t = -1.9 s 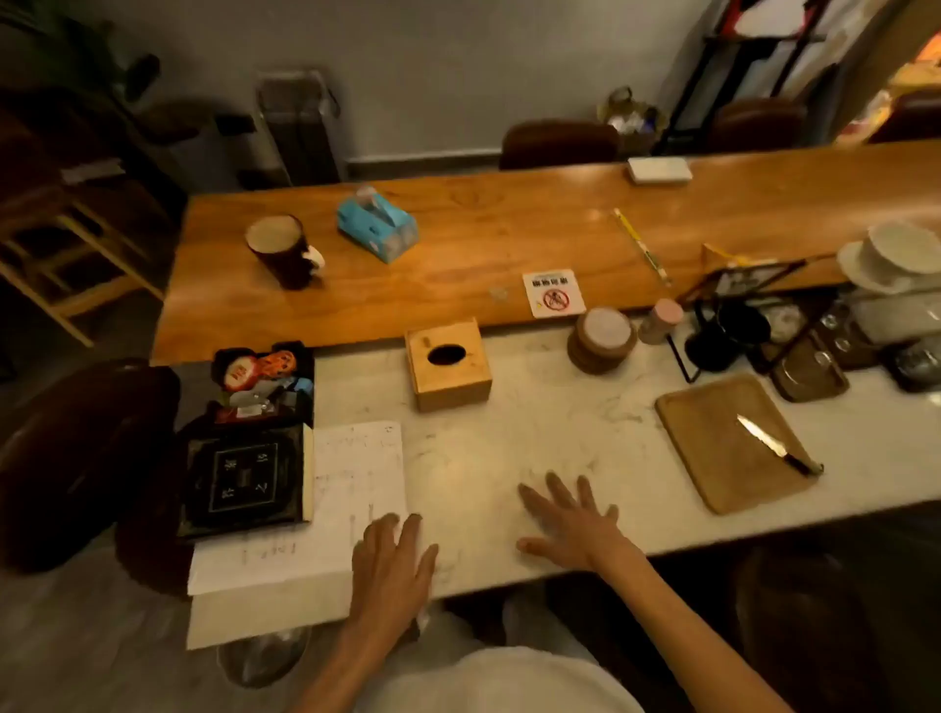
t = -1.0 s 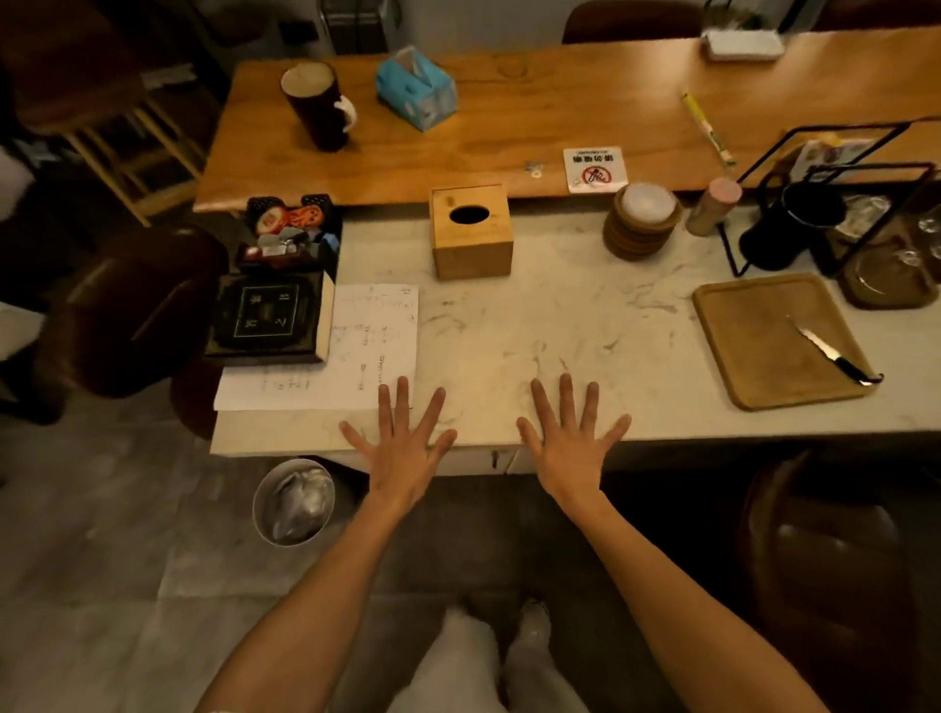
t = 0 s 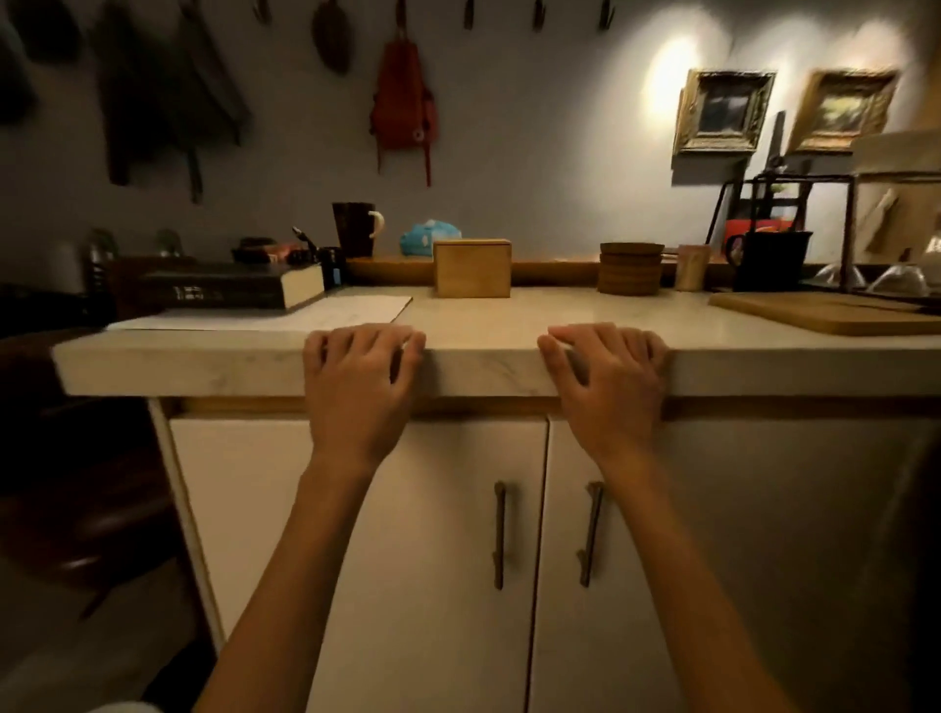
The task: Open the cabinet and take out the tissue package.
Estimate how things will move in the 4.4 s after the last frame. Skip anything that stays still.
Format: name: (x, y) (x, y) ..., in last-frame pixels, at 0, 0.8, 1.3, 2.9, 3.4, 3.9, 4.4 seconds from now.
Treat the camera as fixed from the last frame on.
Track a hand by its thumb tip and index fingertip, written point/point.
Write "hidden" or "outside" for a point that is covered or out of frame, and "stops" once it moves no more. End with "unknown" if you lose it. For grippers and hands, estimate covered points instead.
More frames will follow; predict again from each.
white cabinet door: (390, 566) (383, 639) outside outside outside outside outside
clear plastic wrapper: hidden hidden hidden (371, 538) (354, 555) (332, 576) (476, 619)
stack of white tissues: hidden hidden hidden (372, 544) (361, 562) (348, 585) (452, 668)
left hand: (419, 334)/(415, 332) (467, 412)/(355, 413) (347, 579)/(214, 502) (146, 480)/(76, 477) outside/(21, 480) outside/(48, 484) (251, 577)/(314, 515)
right hand: (545, 333)/(552, 328) (539, 546)/(499, 539) outside/(348, 698) (410, 602)/(373, 567) (330, 613)/(332, 548) (348, 581)/(341, 586) (502, 543)/(485, 567)

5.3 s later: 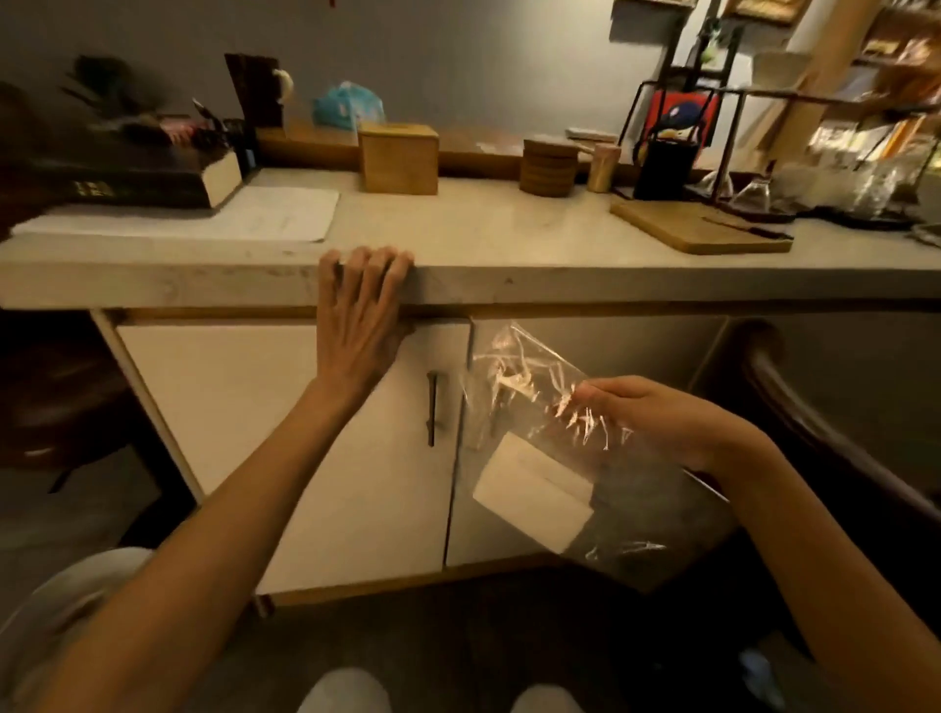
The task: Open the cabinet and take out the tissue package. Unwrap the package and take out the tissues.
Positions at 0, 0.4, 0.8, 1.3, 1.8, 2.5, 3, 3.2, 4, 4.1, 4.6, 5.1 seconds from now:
clear plastic wrapper: (566, 463) outside outside outside outside outside outside outside outside outside outside outside
stack of white tissues: (534, 492) outside outside (505, 6) outside outside outside outside outside outside (435, 5) outside
left hand: (408, 321)/(396, 256) (356, 44)/(401, 155) outside outside outside outside outside outside outside outside outside outside
right hand: (580, 391)/(557, 416) outside outside outside outside outside outside outside outside outside outside outside

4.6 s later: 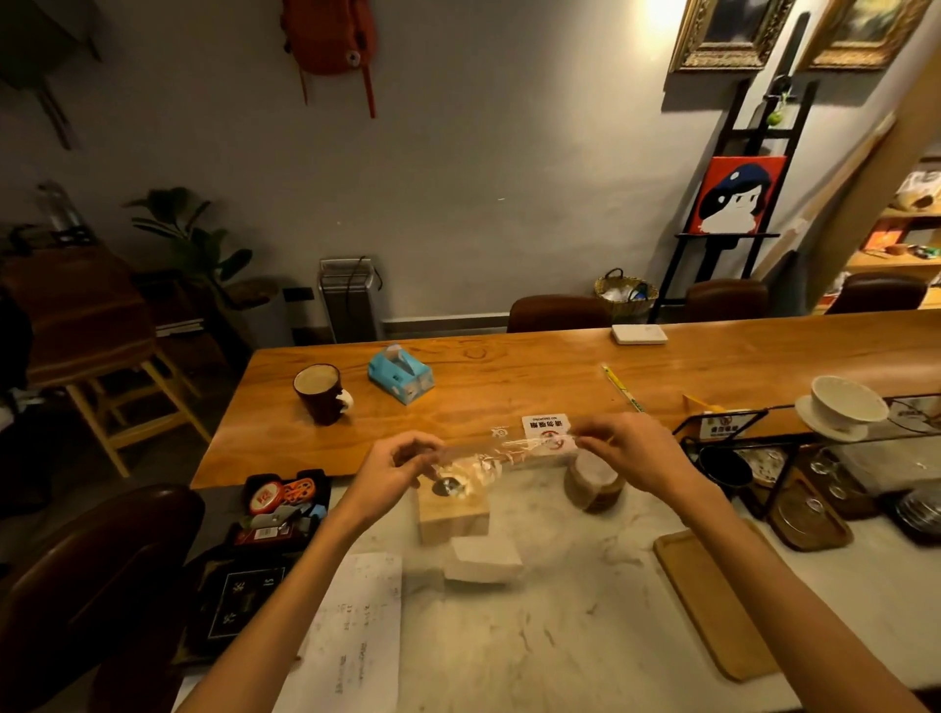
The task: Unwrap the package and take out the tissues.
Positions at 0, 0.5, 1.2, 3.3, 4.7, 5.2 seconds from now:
clear plastic wrapper: (500, 507) (521, 505) (522, 551) (493, 604) (366, 573) (370, 577)
stack of white tissues: (484, 559) (493, 544) (485, 585) (442, 634) (572, 578) (581, 611)
left hand: (433, 453)/(445, 447) (437, 446)/(452, 440) (472, 508)/(472, 545) (393, 686)/(393, 652) (292, 647)/(292, 623) (405, 612)/(405, 560)
right hand: (578, 440)/(568, 426) (611, 427)/(586, 407) (487, 480)/(478, 492) (462, 626)/(469, 605) (589, 530)/(560, 564) (565, 587)/(606, 555)

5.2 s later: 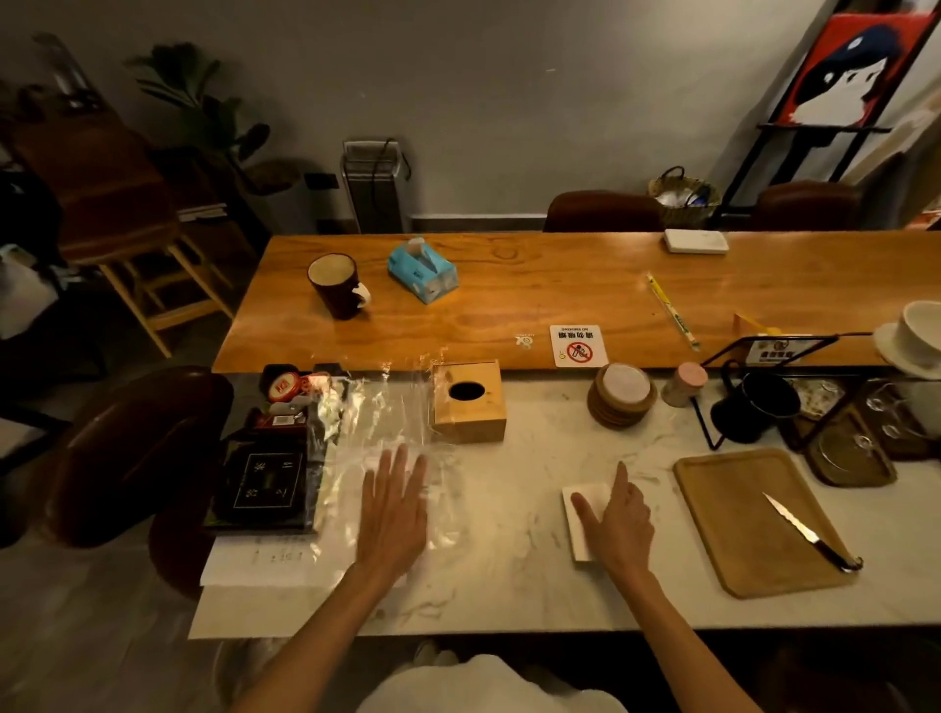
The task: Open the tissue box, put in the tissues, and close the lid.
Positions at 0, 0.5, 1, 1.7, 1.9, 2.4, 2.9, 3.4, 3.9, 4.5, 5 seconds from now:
stack of white tissues: (591, 522) (586, 515) (592, 520) (592, 520) (592, 520) (592, 520) (592, 520) (601, 522) (619, 532) (677, 568) (682, 571)
wooden tissue box with hinged lid: (468, 401) (468, 401) (468, 398) (504, 538) (507, 543) (506, 545) (508, 535) stops
left hand: (416, 504)/(418, 457) (381, 506)/(380, 458) (440, 373)/(458, 390) (458, 516)/(486, 521) (472, 549)/(472, 515) (464, 560)/(462, 515) (459, 565)/(460, 524) (628, 557)/(628, 564) (617, 559)/(578, 542) (632, 595)/(632, 537) (636, 599)/(633, 518)
right hand: (576, 497)/(623, 470) (586, 489)/(627, 467) (512, 363)/(486, 379) (555, 526)/(532, 523) (515, 578)/(534, 521) (529, 510)/(533, 503) (520, 443)/(526, 454) (590, 513)/(577, 478) (616, 526)/(608, 494) (689, 597)/(694, 544) (667, 600)/(715, 528)

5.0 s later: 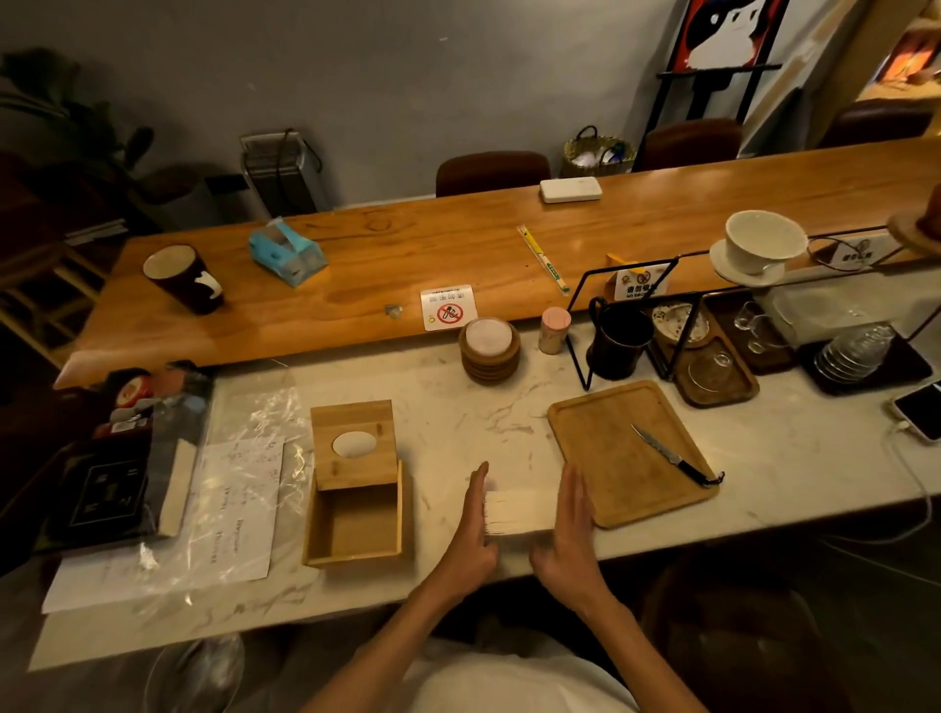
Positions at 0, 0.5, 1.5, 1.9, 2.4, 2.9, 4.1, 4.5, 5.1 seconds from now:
stack of white tissues: (520, 512) (508, 487) (338, 528) (339, 526) (348, 533) (338, 532) (347, 531) (352, 516) (358, 494)
left hand: (495, 548)/(490, 468) (319, 474)/(300, 459) (321, 447)/(335, 428) (317, 449)/(329, 428) (319, 450)/(332, 427) (329, 446)/(337, 425) (266, 459)/(314, 451) (329, 511)/(316, 470) (330, 479)/(330, 469)
right hand: (524, 544)/(564, 464) (509, 476)/(515, 465) (344, 542)/(335, 490) (331, 525)/(333, 504) (362, 530)/(345, 496) (332, 554)/(338, 519) (422, 429)/(391, 441) (384, 509)/(391, 463) (396, 467)/(387, 460)

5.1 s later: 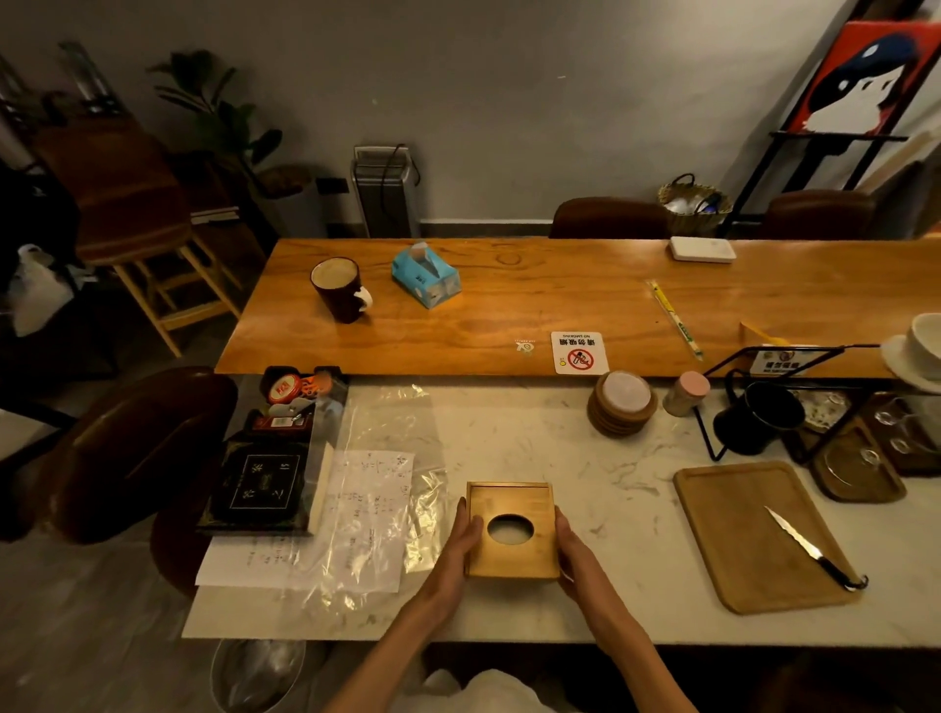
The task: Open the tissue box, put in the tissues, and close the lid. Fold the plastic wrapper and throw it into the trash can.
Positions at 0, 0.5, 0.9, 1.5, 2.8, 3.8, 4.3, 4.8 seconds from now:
clear plastic wrapper: (375, 497) (375, 497) (375, 497) (375, 497) (377, 498) (403, 511) (405, 553) (492, 682)
stack of white tissues: (510, 534) (508, 433) (505, 398) (504, 396) hidden hidden hidden hidden
wooden tissue box with hinged lid: (512, 531) (507, 442) (506, 411) stops
left hand: (487, 515)/(468, 499) (486, 417)/(470, 409) (485, 392)/(468, 376) (494, 395)/(465, 366) (295, 505)/(281, 480) (320, 527)/(306, 491) (331, 533)/(306, 485) (430, 674)/(371, 616)
right hand: (555, 516)/(541, 506) (543, 421)/(535, 422) (529, 387)/(531, 379) (518, 401)/(547, 367) (450, 535)/(452, 532) (475, 547)/(501, 515) (471, 549)/(471, 485) (571, 673)/(551, 623)

